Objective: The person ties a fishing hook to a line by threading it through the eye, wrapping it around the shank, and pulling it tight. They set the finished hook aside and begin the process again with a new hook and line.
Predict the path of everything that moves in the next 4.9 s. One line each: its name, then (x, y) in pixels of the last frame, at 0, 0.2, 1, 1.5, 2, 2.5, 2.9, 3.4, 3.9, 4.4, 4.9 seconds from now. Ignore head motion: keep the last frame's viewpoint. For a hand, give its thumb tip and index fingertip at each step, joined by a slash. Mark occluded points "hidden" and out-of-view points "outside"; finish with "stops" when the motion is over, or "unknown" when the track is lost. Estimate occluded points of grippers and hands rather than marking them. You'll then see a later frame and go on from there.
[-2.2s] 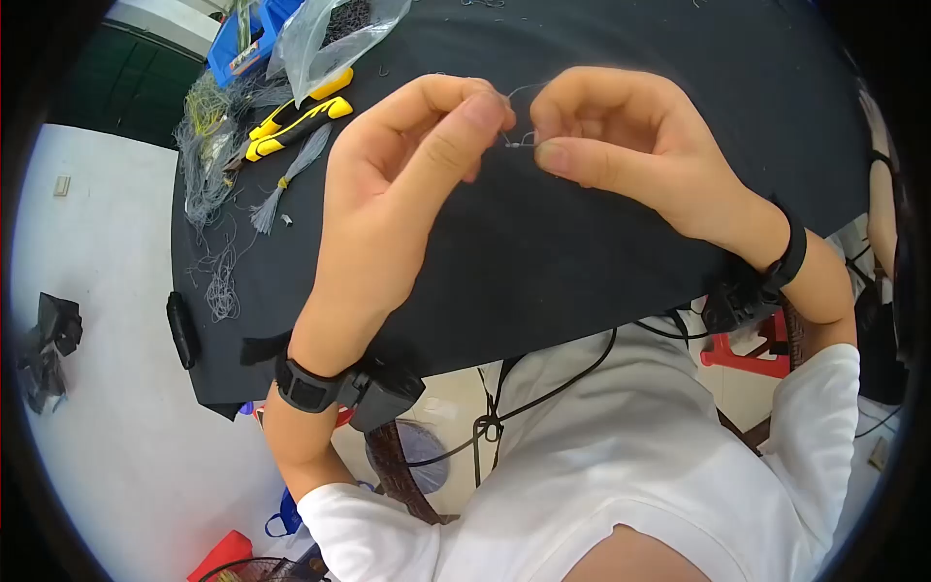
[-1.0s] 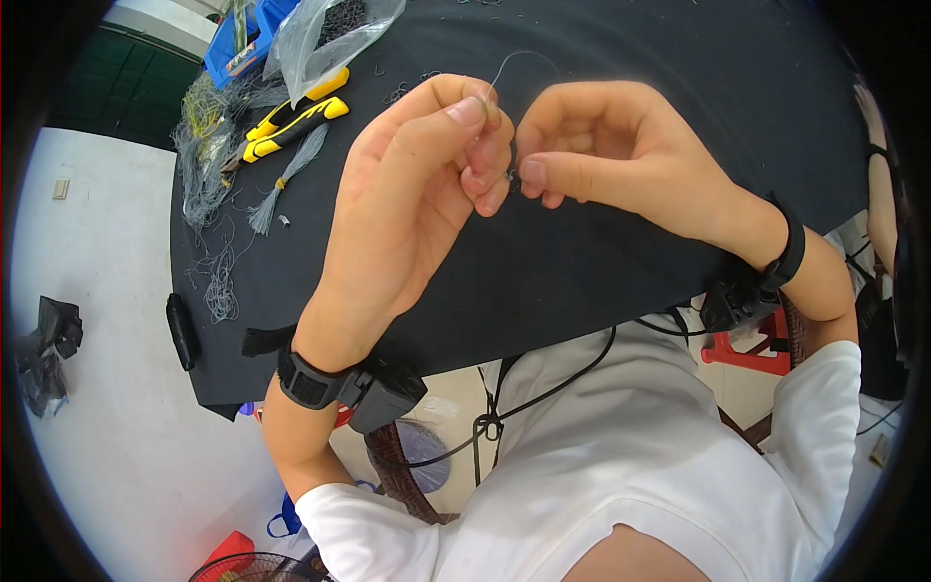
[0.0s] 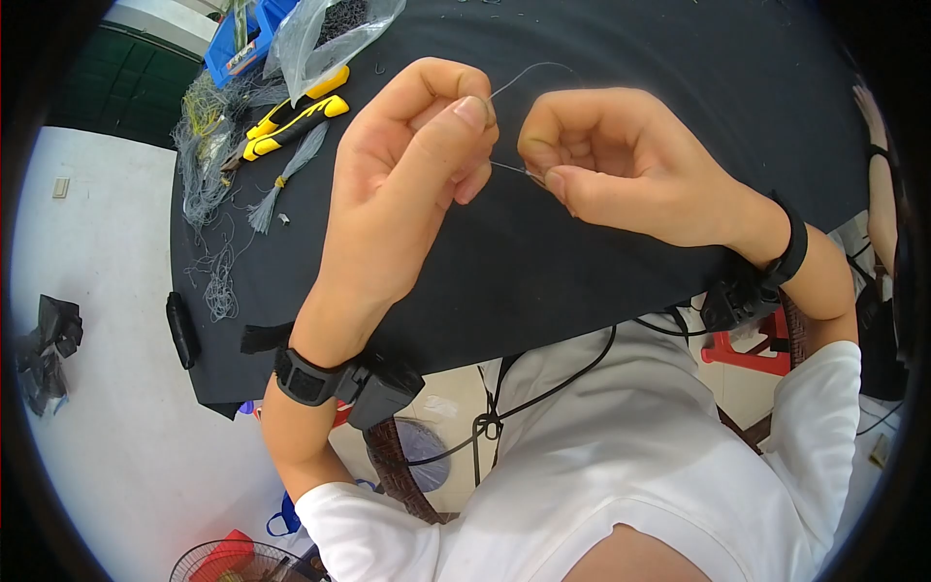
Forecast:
thin grey fishing line: (515, 79) (515, 78) (476, 59) (492, 57) (503, 63) (590, 103) hidden hidden hidden hidden hidden
small metal fishing hook: (534, 178) (535, 175) (535, 130) (534, 131) (516, 133) hidden hidden hidden hidden hidden hidden
left hand: (474, 104)/(494, 102) (475, 105)/(493, 99) (503, 141)/(506, 102) (516, 142)/(511, 116) (495, 128)/(497, 114) (540, 177)/(541, 157) (523, 165)/(532, 154) (507, 153)/(510, 154) (519, 146)/(532, 153) (519, 149)/(536, 161) (535, 162)/(545, 172)
right hand: (556, 195)/(554, 192) (554, 194)/(553, 190) (550, 145)/(545, 138) (557, 132)/(547, 138) (553, 126)/(524, 136) outside unknown

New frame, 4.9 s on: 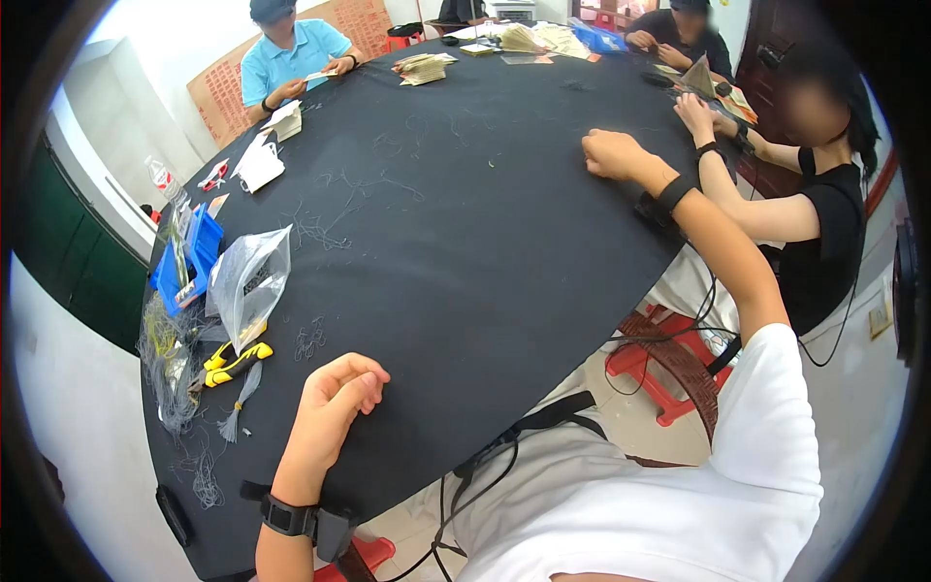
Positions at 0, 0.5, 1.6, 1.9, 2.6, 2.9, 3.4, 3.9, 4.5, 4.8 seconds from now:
thin grey fishing line: hidden (468, 294) (382, 413) (316, 371) (325, 376) stops
left hand: (374, 376)/(384, 379) (322, 365)/(351, 337) (346, 353)/(368, 367) (286, 362)/(277, 386) (283, 341)/(278, 316) (283, 343)/(284, 336) (286, 344)/(281, 331) (279, 339)/(275, 331) (287, 349)/(281, 347) (296, 350)/(287, 346)
right hand: (592, 158)/(594, 153) (342, 456)/(337, 449) (357, 346)/(357, 350) (362, 336)/(365, 341) (364, 349)/(368, 351) stops

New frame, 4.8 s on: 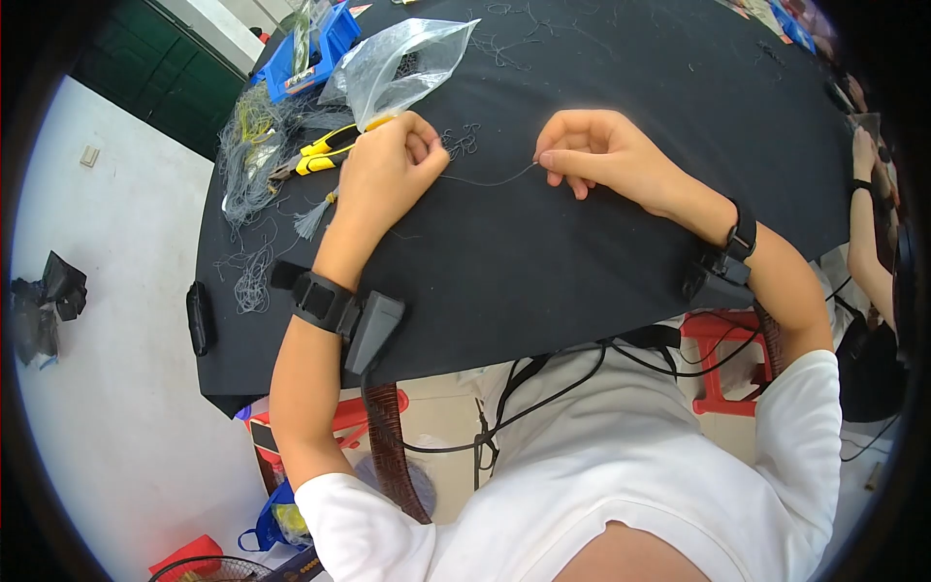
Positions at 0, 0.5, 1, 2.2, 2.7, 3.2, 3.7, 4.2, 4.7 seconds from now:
thin grey fishing line: (477, 183) (367, 195) (366, 199) (369, 197) stops
small metal fishing hook: (441, 141) (504, 142) (511, 143) (528, 151) (533, 162) (545, 176) (528, 156) (530, 159) (537, 165)
left hand: (438, 146)/(427, 141) (504, 149)/(507, 146) (507, 143)/(508, 149) (514, 163)/(518, 143) (512, 171)/(519, 151) (537, 177)/(531, 184) (521, 161)/(519, 163) (525, 164)/(521, 165) (531, 168)/(527, 168)
right hand: (544, 158)/(542, 164) (544, 158)/(540, 160) (546, 163)/(533, 165) (549, 156)/(535, 159) (544, 166)/(537, 167) (554, 183)/(552, 181) (545, 160)/(545, 164) (546, 163)/(536, 162) (548, 164)/(546, 167)

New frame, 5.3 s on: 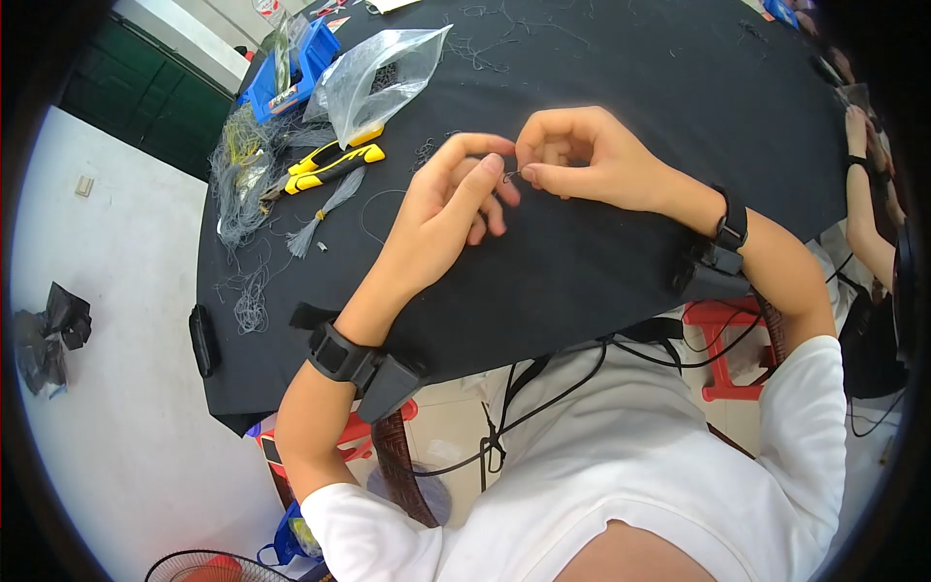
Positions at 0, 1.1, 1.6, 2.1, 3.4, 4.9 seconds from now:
thin grey fishing line: (362, 212) (362, 209) (362, 208) (363, 208) (528, 134) (545, 212)
small metal fishing hook: (511, 175) (503, 159) (505, 160) (504, 161) (562, 219) (524, 181)
left hand: (497, 159)/(514, 163) (494, 163)/(496, 165) (497, 166)/(496, 167) (496, 165)/(496, 168) (534, 221)/(542, 212) (498, 185)/(501, 178)

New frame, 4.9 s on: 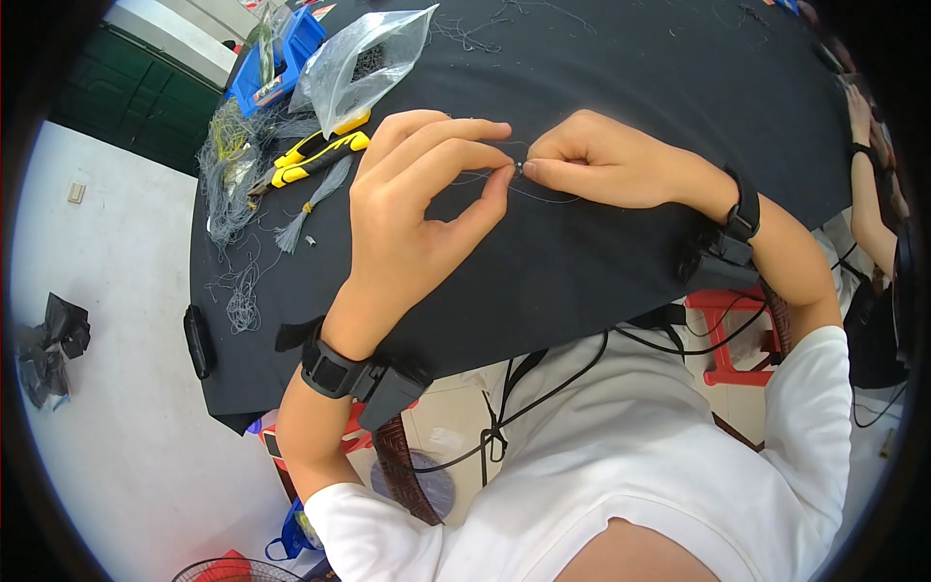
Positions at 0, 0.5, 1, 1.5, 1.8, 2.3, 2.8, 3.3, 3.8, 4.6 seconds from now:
thin grey fishing line: (541, 199) (542, 205) (546, 211) (546, 214) (547, 217) (548, 216) (548, 217) (559, 225) (560, 203) (560, 205)
right hand: (532, 171)/(584, 170) (533, 176)/(585, 172) (536, 180)/(586, 178) (525, 166)/(580, 183) (528, 173)/(577, 182) (531, 176)/(578, 181) (529, 175)/(580, 187) (535, 159)/(521, 167) (522, 151)/(533, 156) (523, 150)/(535, 158)

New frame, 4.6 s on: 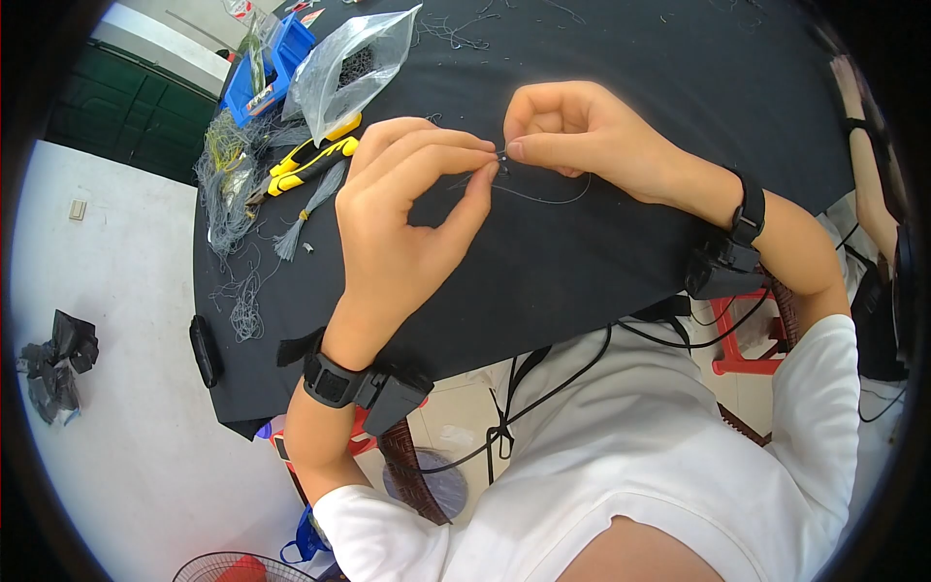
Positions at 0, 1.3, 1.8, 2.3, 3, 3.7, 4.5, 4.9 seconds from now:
thin grey fishing line: (550, 202) (552, 211) (554, 214) (549, 218) (544, 208) (497, 165) (498, 164) (509, 172)
small metal fishing hook: (502, 163) (497, 164) (500, 165) (494, 154) (495, 147) (482, 151) (479, 156) (493, 168)
left hand: (478, 171)/(479, 160) (487, 175)/(484, 169) (490, 173)/(486, 167) (472, 157)/(483, 152) (470, 149)/(485, 145) (467, 155)/(468, 150) (467, 155)/(467, 154) (483, 166)/(480, 169)
right hand: (509, 148)/(522, 155) (512, 164)/(515, 167) (514, 164)/(519, 170) (510, 165)/(518, 169) (510, 186)/(515, 186) (515, 157)/(518, 156) stops

